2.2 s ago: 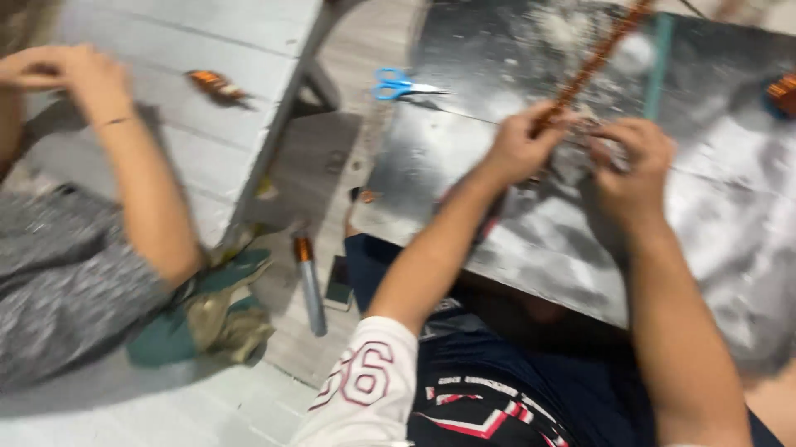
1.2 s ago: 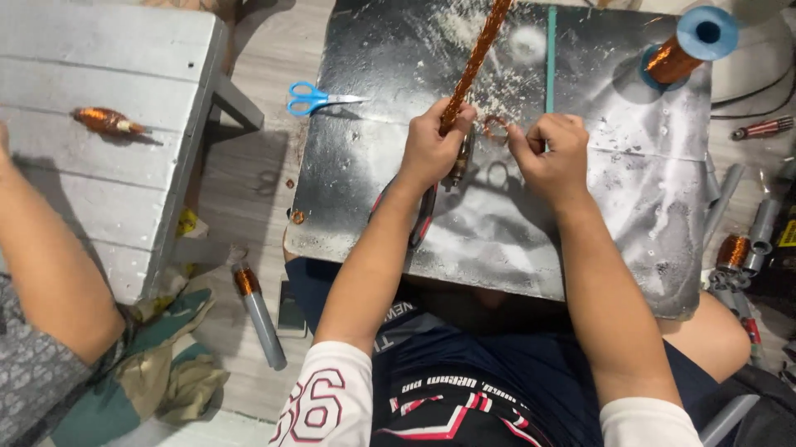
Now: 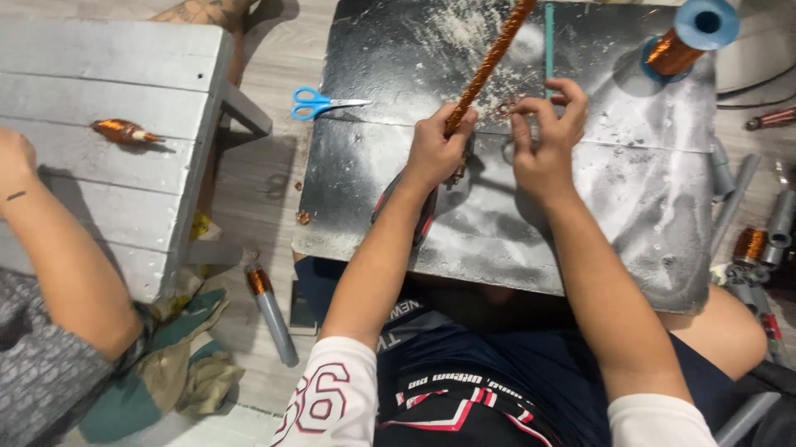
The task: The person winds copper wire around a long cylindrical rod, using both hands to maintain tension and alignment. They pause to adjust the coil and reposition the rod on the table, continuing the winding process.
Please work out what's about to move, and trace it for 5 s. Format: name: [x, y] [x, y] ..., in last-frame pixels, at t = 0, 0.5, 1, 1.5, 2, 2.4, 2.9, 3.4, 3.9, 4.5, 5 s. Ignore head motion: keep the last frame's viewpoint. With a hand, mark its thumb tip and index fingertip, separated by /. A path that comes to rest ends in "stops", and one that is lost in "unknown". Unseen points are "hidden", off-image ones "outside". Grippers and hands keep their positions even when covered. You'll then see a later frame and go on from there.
long rod wound with copper wire: [490, 62] [495, 64] [479, 68] [439, 63] [431, 53] [458, 30] [489, 4] [475, 5] [442, 1] [457, 14] [457, 12]
small coil of copper wire: [509, 113] [490, 126] [522, 119] [487, 128] [510, 113] [506, 118] [507, 127] [491, 140] [512, 124] [494, 123] [488, 127]
left hand: [476, 115]/[477, 123] [486, 125]/[480, 127] [463, 105]/[463, 112] [472, 109]/[469, 125] [459, 100]/[458, 112] [471, 107]/[471, 120] [482, 123]/[476, 126] [477, 119]/[469, 125] [458, 111]/[457, 127] [475, 117]/[448, 143] [483, 118]/[476, 119]
right hand: [515, 116]/[513, 115] [484, 134]/[487, 128] [522, 116]/[523, 109] [492, 123]/[488, 118] [531, 104]/[526, 105] [516, 109]/[515, 98] [507, 118]/[510, 109] [491, 138]/[488, 127] [520, 116]/[513, 98] [510, 125]/[506, 111] [508, 131]/[491, 115]

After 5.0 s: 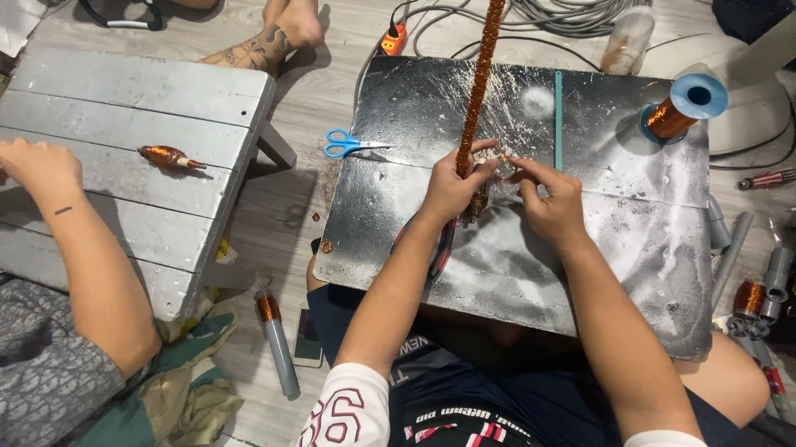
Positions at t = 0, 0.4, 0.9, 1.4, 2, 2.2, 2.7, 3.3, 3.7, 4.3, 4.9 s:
long rod wound with copper wire: [481, 75] [487, 72] [457, 73] [446, 88] [441, 81] [442, 84] [437, 83] [441, 86] [440, 81] [440, 82] [431, 79]
small coil of copper wire: [504, 171] [502, 178] [485, 166] [490, 168] [483, 174] stops
left hand: [501, 163]/[494, 164] [497, 170]/[478, 182] [478, 161]/[477, 156] [477, 162]/[456, 177] [475, 165]/[456, 181] [477, 158]/[460, 178] [474, 166]/[453, 179] [476, 164]/[455, 179] [474, 166]/[456, 180] [474, 158]/[458, 176] [468, 158]/[452, 175]
right hand: [521, 176]/[507, 161] [517, 173]/[511, 160] [576, 82]/[645, 22] [533, 81]/[524, 45] [521, 111]/[522, 108] [510, 130]/[510, 126] [511, 51]/[516, 6] [521, 74]/[513, 25] [505, 106]/[497, 70] [503, 121]/[499, 106] [486, 137]/[501, 116]

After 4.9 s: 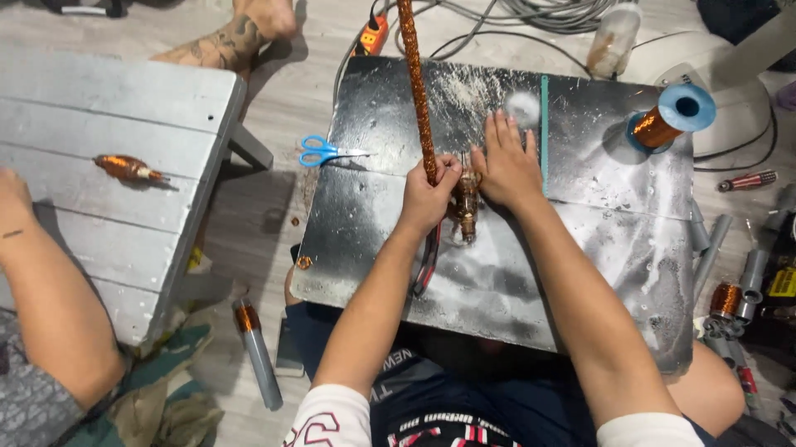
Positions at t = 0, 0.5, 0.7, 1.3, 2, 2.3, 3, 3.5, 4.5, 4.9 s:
long rod wound with copper wire: [417, 81] [425, 77] [422, 76] [421, 92] [417, 94] [434, 95] [415, 95] [427, 97] [439, 95] [446, 98]
small coil of copper wire: [469, 178] [472, 181] [473, 182] [475, 177] [552, 189] [553, 186] [543, 190] hidden hidden hidden
teal hacksaw blade: [545, 147] [551, 153] [557, 163] [557, 185] [609, 229] stops
right hand: [474, 142]/[491, 119] [544, 196]/[556, 167] [563, 207]/[570, 181] [551, 194]/[569, 162] [554, 170]/[546, 166] [565, 168]/[562, 170] [568, 167]/[560, 170] [484, 200]/[485, 187] [483, 203]/[488, 190] [502, 194]/[495, 191]

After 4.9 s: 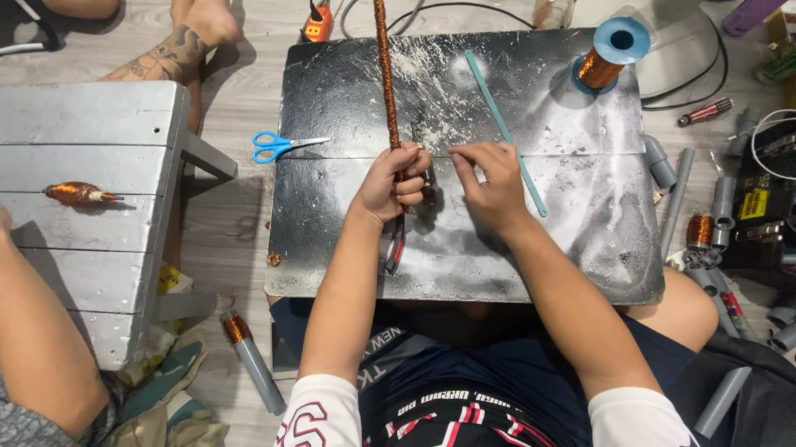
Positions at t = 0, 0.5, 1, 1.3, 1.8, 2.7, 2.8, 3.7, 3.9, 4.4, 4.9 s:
right hand: [454, 153]/[447, 151] [446, 160]/[451, 154] [450, 157]/[448, 157] [357, 303]/[349, 291] [536, 69]/[556, 2] [439, 161]/[432, 146] [438, 164]/[430, 154] [443, 167]/[436, 158] [446, 167]/[430, 157] [453, 153]/[440, 141] [442, 171]/[435, 178]

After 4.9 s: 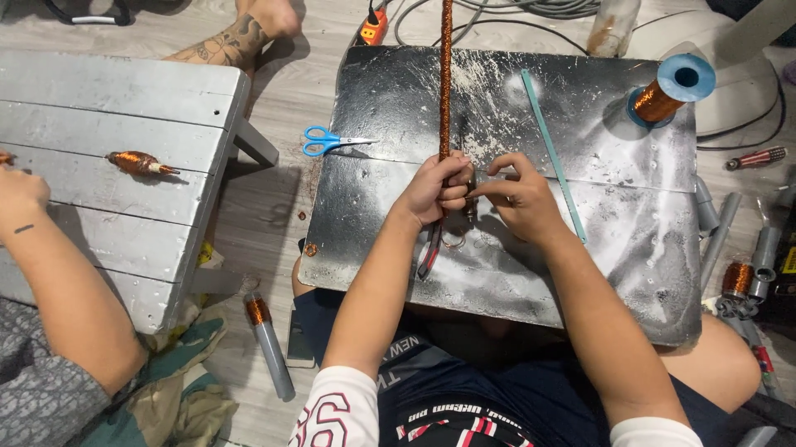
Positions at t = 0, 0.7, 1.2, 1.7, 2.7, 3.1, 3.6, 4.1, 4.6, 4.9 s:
long rod wound with copper wire: [445, 77] [456, 79] [428, 79] [415, 78] [336, 78] [332, 78] [390, 89] [426, 91] [439, 85] [433, 83]
small coil of copper wire: [532, 227] [525, 225] [537, 220] [534, 213] [595, 187] [576, 182] [564, 186] [533, 188] [509, 189] [545, 172]
left hand: [467, 159]/[448, 166] [470, 162]/[450, 170] [458, 152]/[441, 161] [453, 153]/[436, 164] [405, 135]/[394, 154] [403, 138]/[391, 153] [436, 150]/[425, 163] [464, 157]/[441, 167] [479, 164]/[448, 173] [473, 160]/[445, 170]
right hand: [485, 186]/[476, 192] [520, 166]/[506, 162] [528, 148]/[514, 146] [513, 154]/[503, 151] [577, 128]/[568, 144] [545, 155]/[556, 144] [536, 155]/[539, 125] [492, 167]/[495, 166] [483, 175]/[492, 173] [508, 157]/[508, 156]

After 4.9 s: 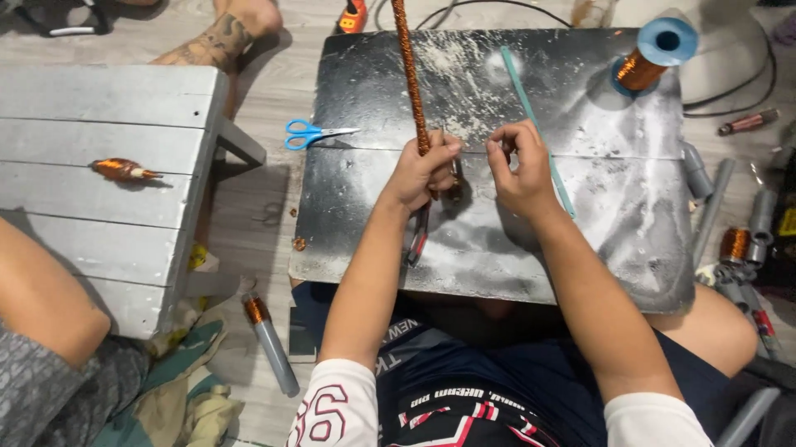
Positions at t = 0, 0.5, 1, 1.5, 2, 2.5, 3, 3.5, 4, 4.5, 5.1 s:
long rod wound with copper wire: [410, 72] [384, 74] [396, 69] [381, 68] [398, 74] [398, 73] [410, 75] [379, 77] [407, 79] [403, 78] [459, 77]
small coil of copper wire: [507, 148] [524, 183] [520, 171] [515, 160] [502, 160] [494, 167] [496, 163] [505, 159] [539, 146] hidden hidden
left hand: [457, 146]/[429, 159] [435, 132]/[420, 151] [435, 131]/[434, 148] [429, 127]/[419, 154] [459, 145]/[431, 159] [461, 145]/[432, 156] [462, 147]/[435, 161] [445, 134]/[421, 152] [417, 117]/[441, 132] [407, 112]/[435, 94] [447, 139]/[430, 134]
right hand: [490, 141]/[491, 140] [533, 117]/[527, 113] [521, 118]/[548, 87] [482, 149]/[487, 149] [481, 153]/[481, 152] [473, 162]/[472, 159] [477, 157]/[476, 153] [492, 145]/[488, 144] [520, 124]/[514, 124] [522, 122]/[517, 119] [509, 129]/[507, 129]

